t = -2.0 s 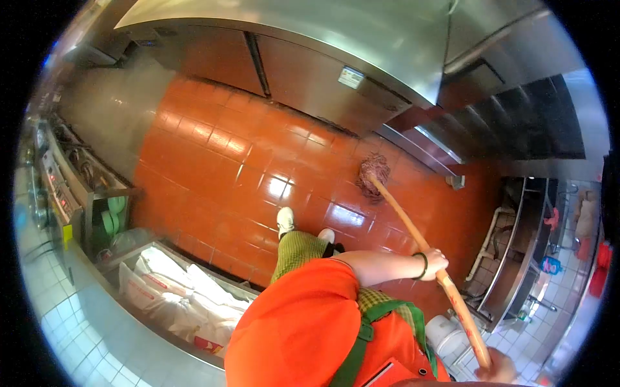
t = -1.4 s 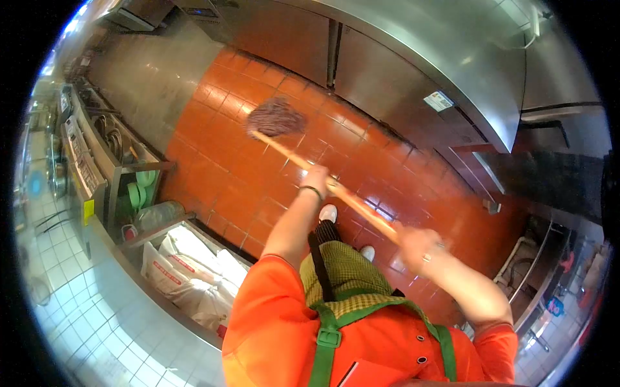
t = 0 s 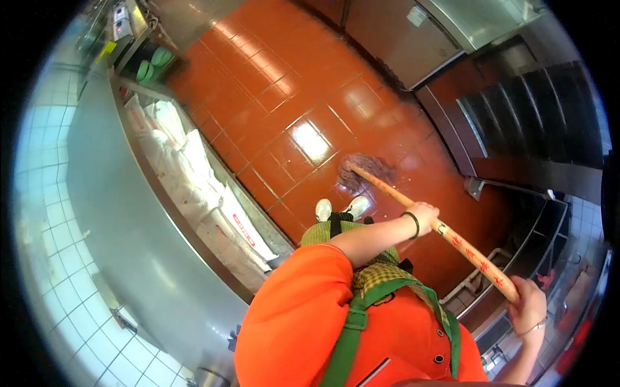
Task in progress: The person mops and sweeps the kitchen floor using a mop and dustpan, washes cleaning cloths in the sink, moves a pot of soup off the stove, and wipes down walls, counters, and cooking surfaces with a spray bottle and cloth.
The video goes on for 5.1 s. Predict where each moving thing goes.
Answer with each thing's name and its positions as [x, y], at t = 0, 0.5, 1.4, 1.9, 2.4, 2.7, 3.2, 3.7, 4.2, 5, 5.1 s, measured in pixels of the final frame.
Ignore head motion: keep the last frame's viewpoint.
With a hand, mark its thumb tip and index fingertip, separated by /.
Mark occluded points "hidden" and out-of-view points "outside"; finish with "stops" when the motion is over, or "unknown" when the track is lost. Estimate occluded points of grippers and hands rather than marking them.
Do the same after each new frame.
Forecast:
wooden-handled string mop: [403, 199] [296, 170] [460, 266] [491, 278] [423, 195] [436, 179] [465, 252] [451, 293] [465, 252] [478, 289] [486, 300]
left hand: [430, 223]/[430, 220] [292, 169]/[291, 161] [465, 279]/[464, 275] [495, 298]/[495, 295] [421, 217]/[424, 213] [427, 207]/[429, 203] [446, 273]/[452, 272] [426, 310]/[428, 311] [441, 271]/[443, 273] [458, 304]/[461, 300] [468, 309]/[470, 306]
right hand: [514, 303]/[515, 280] [369, 220]/[361, 198] [525, 323]/[523, 308] [534, 358]/[539, 342] [462, 280]/[463, 270] [455, 280]/[457, 271] [443, 334]/[448, 327] [426, 362]/[422, 353] [448, 347]/[438, 334] [493, 368]/[483, 359] [508, 374]/[499, 361]

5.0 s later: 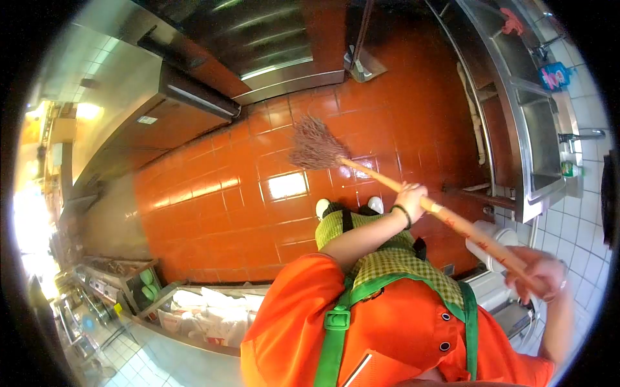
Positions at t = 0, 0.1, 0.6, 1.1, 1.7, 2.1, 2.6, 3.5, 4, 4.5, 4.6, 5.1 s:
wooden-handled string mop: [395, 185] [412, 181] [376, 110] [406, 113] [487, 179] [542, 281] [556, 313] [521, 299] [517, 297] [498, 275] stops
left hand: [425, 204]/[422, 198] [442, 195]/[439, 191] [483, 133]/[472, 124] [288, 203]/[259, 173] [254, 178]/[257, 172] [352, 161]/[349, 170] [474, 200]/[469, 203] [513, 239]/[507, 240] [494, 245]/[487, 245] [425, 210]/[419, 206] [427, 182]/[420, 177] [407, 34]/[398, 23]
right hand: [525, 270]/[504, 255] [571, 250]/[542, 227] [412, 174]/[420, 139] [404, 125]/[412, 124] [527, 180]/[532, 187] unknown

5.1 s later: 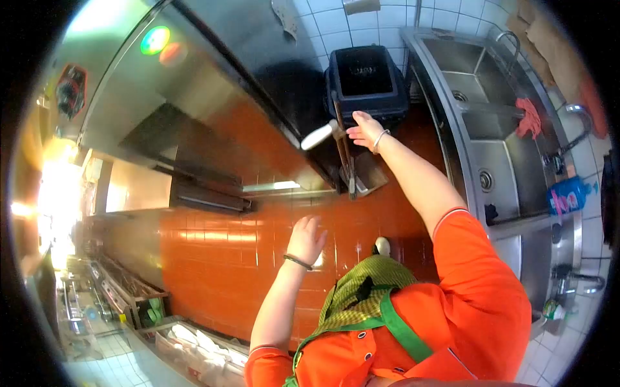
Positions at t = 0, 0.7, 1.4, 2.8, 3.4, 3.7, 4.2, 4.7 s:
gray-bristled broom: [345, 150] [356, 216] [346, 307] [279, 290] [328, 356] [338, 360] [334, 335] [415, 312]
long-handled dustpan: [362, 175] [373, 196] [342, 221] [323, 237] [328, 247] [339, 264] [347, 273] [354, 268]
left hand: [323, 233]/[318, 219] [324, 213]/[339, 209] [265, 234]/[281, 234] [260, 221]/[271, 229] [271, 245]/[274, 240] [289, 288]/[295, 283] [298, 301]/[303, 296] [310, 310]/[307, 304]
right hand: [353, 112]/[354, 116] [344, 243]/[347, 237] [302, 332]/[318, 331] [235, 298]/[254, 299] [293, 362]/[304, 366] [320, 372]/[315, 371] [305, 386]/[318, 377] [398, 338]/[403, 335]

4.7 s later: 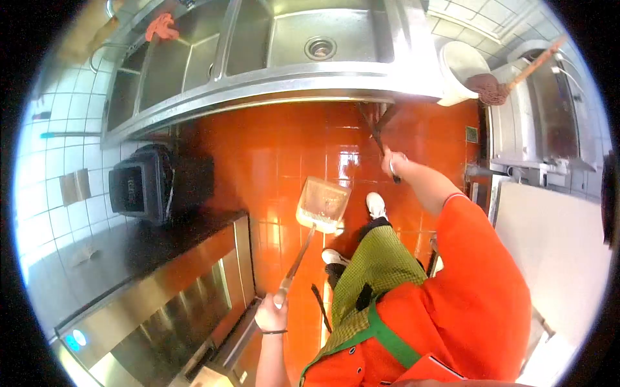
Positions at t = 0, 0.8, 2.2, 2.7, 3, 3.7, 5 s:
gray-bristled broom: [378, 140] [349, 203] [114, 159] [97, 122] [97, 130] [106, 136] [109, 154]
long-handled dustpan: [321, 208] [301, 224] [93, 306] [51, 232] [49, 216] [60, 181] [55, 200]
left hand: [285, 299]/[274, 301] [287, 303]/[272, 295] [90, 334]/[93, 332] [44, 282]/[47, 281] [40, 268]/[44, 268] unknown
right hand: [385, 175]/[384, 166] [398, 229]/[391, 208] [183, 168]/[186, 157] [101, 81]/[105, 71] [93, 102]/[94, 94] [106, 114]/[108, 107] [109, 126]/[112, 119]

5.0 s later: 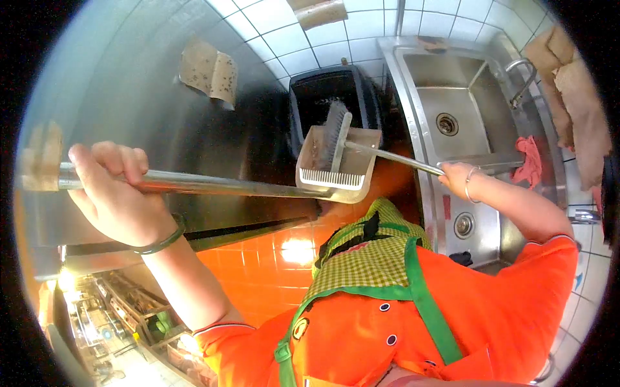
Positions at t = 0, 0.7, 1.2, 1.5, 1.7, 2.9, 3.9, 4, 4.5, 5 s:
gray-bristled broom: [397, 159] [393, 161] [412, 145] [401, 155] [413, 157] [375, 255] [328, 201] [324, 206] [316, 198] [313, 200]
long-handled dustpan: [334, 167] [327, 173] [312, 186] [309, 194] [313, 219] [344, 201] [343, 208] [341, 202] [347, 201] [350, 211]
left hand: [76, 150]/[99, 175] [74, 147]/[101, 170] [78, 185]/[95, 198] [87, 225]/[99, 227] [84, 284]/[98, 287] [319, 207]/[319, 203] [311, 207]/[311, 198] [312, 206]/[311, 199] [302, 201]/[303, 196] [302, 239]/[294, 224]
right hand: [442, 179]/[448, 175] [432, 186]/[440, 184] [427, 190]/[436, 191] [405, 196]/[416, 195] [416, 201]/[425, 202] [374, 272]/[373, 276] [307, 198]/[309, 203] [303, 201]/[305, 205] [407, 195]/[408, 185] [512, 152]/[522, 151]

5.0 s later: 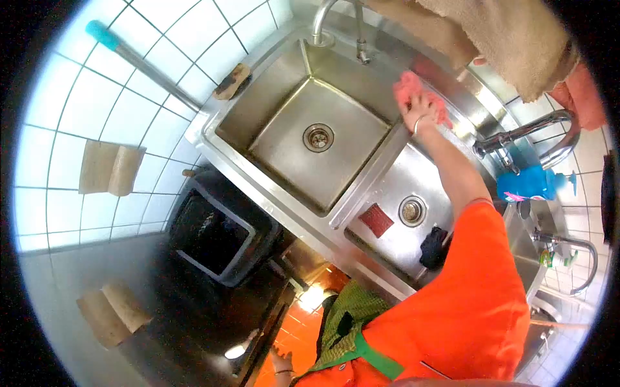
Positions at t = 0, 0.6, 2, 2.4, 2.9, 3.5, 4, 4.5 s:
pink cleaning cloth: [418, 97] [342, 255] [519, 221] [492, 191] [420, 187] [435, 206] [450, 188] [464, 219]
chrome faucet lever: [506, 162] [506, 162] [506, 162] [507, 156] [509, 163] [509, 163] [509, 164] [518, 168]
left hand: [287, 350]/[272, 343] [296, 335]/[287, 326] [404, 306]/[406, 296] [461, 251]/[465, 243] [429, 167]/[440, 178] [446, 205]/[431, 202] [458, 192]/[448, 179] [457, 217]/[465, 206]
right hand: [402, 110]/[412, 96] [340, 290]/[341, 267] [526, 223]/[524, 219] [513, 181]/[514, 171] [438, 201]/[436, 195] [447, 170]/[446, 169] [495, 180]/[502, 173] [478, 202]/[455, 198]

